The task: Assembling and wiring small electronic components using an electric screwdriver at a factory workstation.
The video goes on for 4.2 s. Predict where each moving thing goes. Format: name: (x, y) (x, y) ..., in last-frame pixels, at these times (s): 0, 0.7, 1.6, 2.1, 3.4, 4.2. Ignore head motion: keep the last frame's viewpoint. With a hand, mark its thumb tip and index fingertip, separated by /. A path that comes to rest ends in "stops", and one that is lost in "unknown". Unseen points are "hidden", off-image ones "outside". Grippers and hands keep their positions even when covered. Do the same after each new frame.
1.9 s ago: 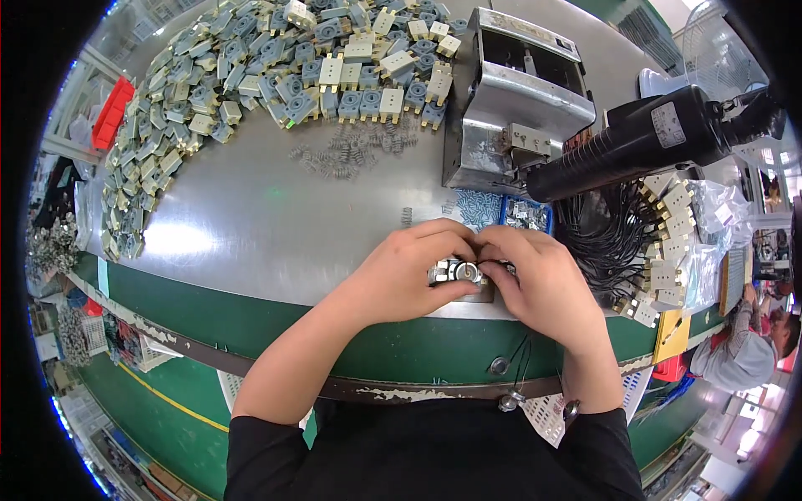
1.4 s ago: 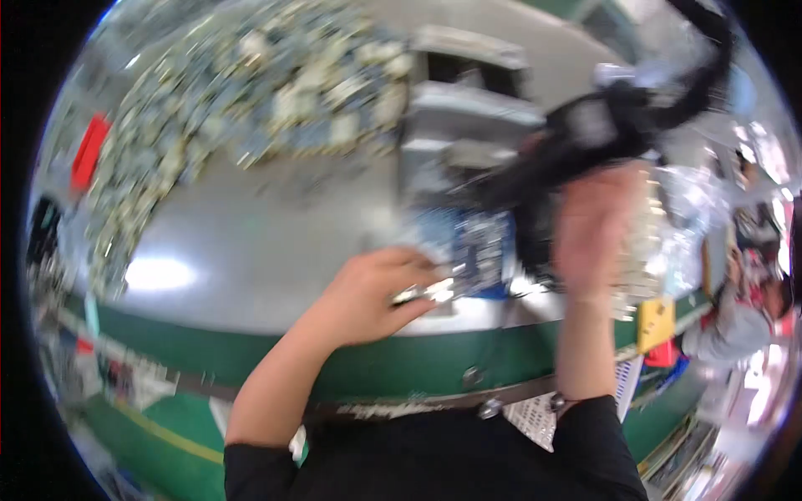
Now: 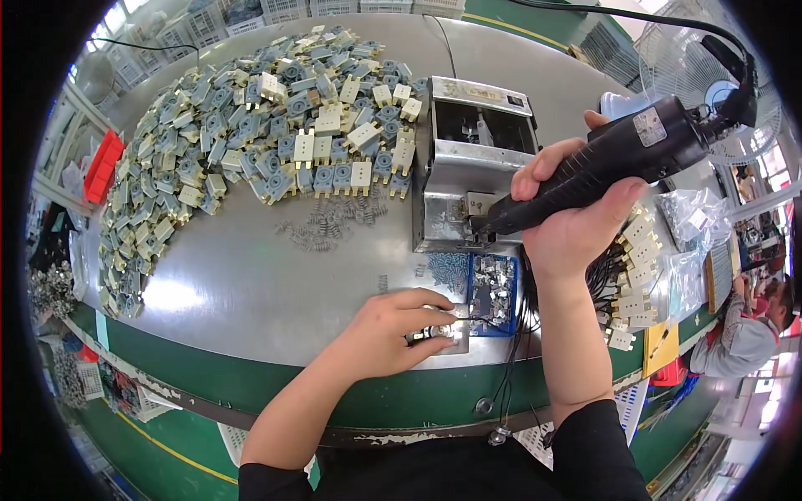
black electric screwdriver: (604, 163) (601, 243) (575, 324) (583, 318) (613, 161) (588, 167)
right hand: (655, 194)/(580, 108) (655, 292)/(538, 159) (589, 405)/(531, 280) (621, 399)/(543, 231) (654, 206)/(586, 101) (635, 222)/(562, 114)

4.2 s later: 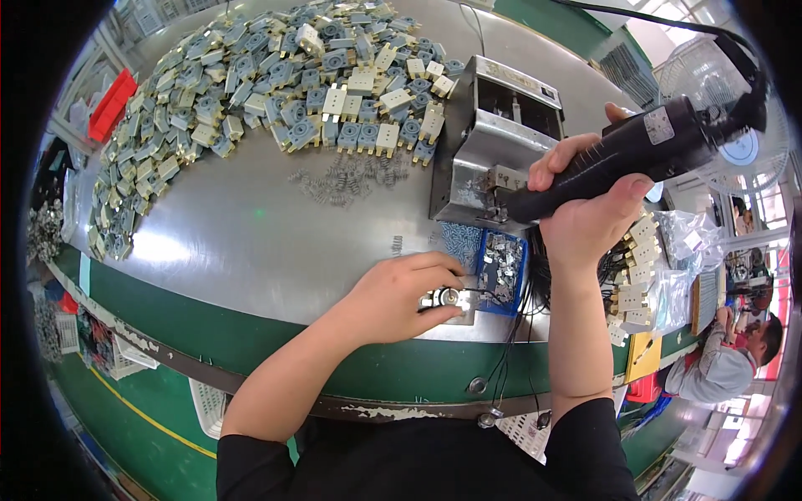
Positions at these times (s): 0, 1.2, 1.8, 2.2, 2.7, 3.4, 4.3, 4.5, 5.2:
black electric screwdriver: (612, 159) (575, 245) (572, 284) (608, 249) (550, 195) (609, 184) stops
wired thermostat assembly with metal cap: (445, 298) (447, 298) (445, 297) (448, 294) (451, 314) (449, 311) hidden hidden hidden
round metal capsule with black lead: (543, 420) (543, 420) (543, 420) (543, 420) (543, 420) (543, 420) (543, 420) (527, 406) (443, 325)
left hand: (451, 314)/(457, 288) (461, 310)/(458, 284) (458, 310)/(458, 284) (457, 310)/(461, 285) (454, 326)/(453, 310) (458, 322)/(447, 306) (476, 377)/(477, 360) (475, 378)/(475, 364) (453, 335)/(463, 322)
right hand: (663, 195)/(599, 105) (621, 301)/(524, 155) (600, 378)/(519, 224) (675, 317)/(594, 137) (510, 264)/(521, 184) (469, 327)/(470, 296) (545, 370)/(554, 364) (549, 377)/(538, 368) (467, 333)/(461, 320)

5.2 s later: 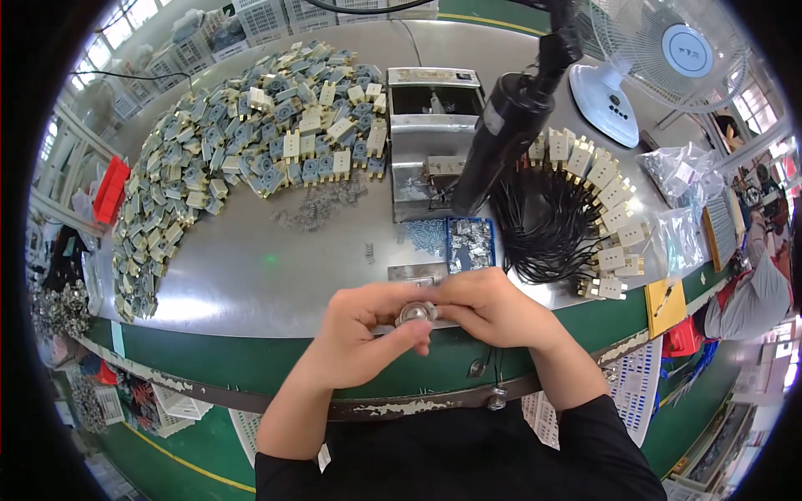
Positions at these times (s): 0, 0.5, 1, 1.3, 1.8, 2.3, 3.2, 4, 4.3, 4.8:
round metal capsule with black lead: (415, 314) (403, 330) (409, 327) (415, 325) (425, 324) (447, 337) (456, 342) (422, 305) (425, 286) (419, 292)
left hand: (416, 319)/(423, 305) (394, 305)/(413, 332) (408, 314)/(420, 316) (409, 290)/(422, 310) (428, 304)/(446, 310) (445, 329)/(458, 310) (461, 351)/(471, 331) (434, 302)/(434, 290) (433, 288)/(432, 274) (423, 289)/(436, 301)
right hand: (438, 317)/(429, 307) (446, 322)/(436, 312) (442, 318)/(436, 302) (454, 316)/(443, 301) (457, 317)/(453, 303) (458, 332)/(471, 315) (452, 310)/(466, 318) (465, 311)/(433, 281) (459, 293)/(435, 266) (454, 299)/(430, 275)

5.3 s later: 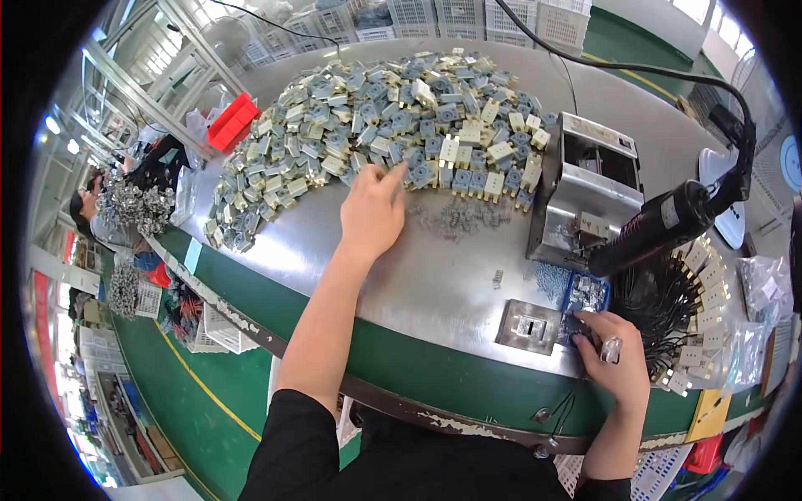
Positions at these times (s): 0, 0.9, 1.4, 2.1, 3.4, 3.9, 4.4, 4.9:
round metal capsule with black lead: (610, 349) (564, 339) (587, 333) (593, 329) (605, 337) (580, 353) (569, 323) (576, 323)
grey and cream switch housing: hidden (501, 270) (521, 303) (512, 308) (530, 328) (530, 328) hidden hidden
small coil spring: (497, 278) (497, 278) (497, 278) (497, 278) (497, 278) (502, 283) (511, 295) (520, 309)
left hand: (406, 190)/(402, 172) (498, 288)/(508, 252) (522, 319)/(530, 295) (511, 329)/(524, 302) (492, 279)/(496, 253) (496, 288)/(503, 277) (533, 336)/(537, 312) (531, 338)/(531, 313)
right hand: (581, 344)/(583, 320) (576, 334)/(577, 327) (581, 341)/(592, 330) (584, 340)/(589, 324) (582, 336)/(577, 329) (576, 351)/(570, 338) (546, 343)/(550, 321) (547, 341)/(553, 321)

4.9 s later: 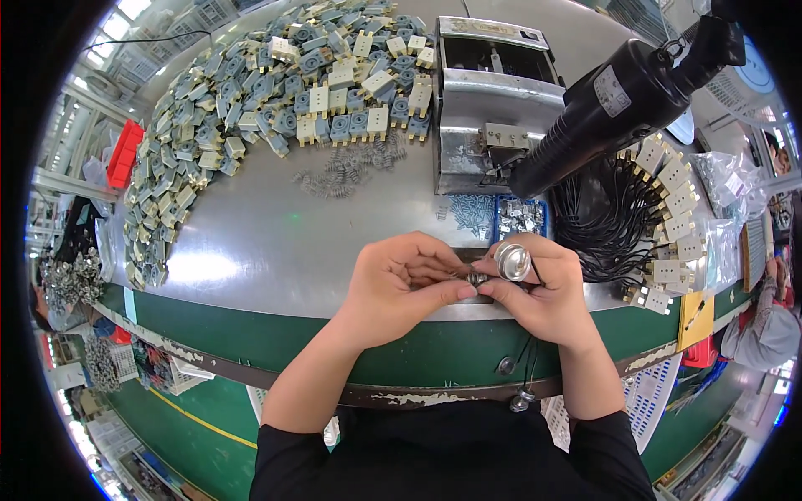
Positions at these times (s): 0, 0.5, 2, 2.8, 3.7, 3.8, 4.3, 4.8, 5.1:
round metal capsule with black lead: (513, 261) (508, 259) (566, 250) (489, 254) (463, 276) stops
small coil spring: (437, 260) (453, 275) hidden hidden hidden hidden hidden hidden hidden
left hand: (461, 291)/(452, 261) (457, 282)/(450, 263) (463, 294)/(466, 273) (467, 294)/(466, 266) stops
right hand: (482, 289)/(481, 265) (480, 286)/(481, 262) (582, 266)/(550, 254) (519, 273)/(510, 260) (501, 280)/(492, 268) (502, 279)/(491, 268) (510, 270)/(489, 259) (509, 259)/(497, 249) (499, 266)/(494, 236)

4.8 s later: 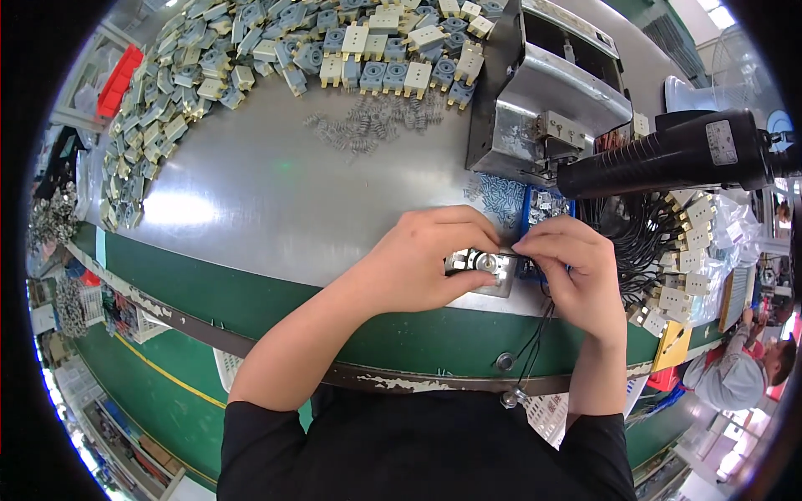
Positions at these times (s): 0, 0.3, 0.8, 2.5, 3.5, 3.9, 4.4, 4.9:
black electric screwdriver: (670, 157) (670, 157) (670, 157) (691, 115) (661, 245) (654, 286) (696, 229) (701, 126)
right hand: (534, 255)/(526, 243) (525, 261)/(529, 229) (513, 260)/(511, 225) (756, 171)/(668, 54) (715, 338)/(630, 139) (679, 395)/(636, 215) (769, 336)/(728, 102) (773, 184)/(691, 63)

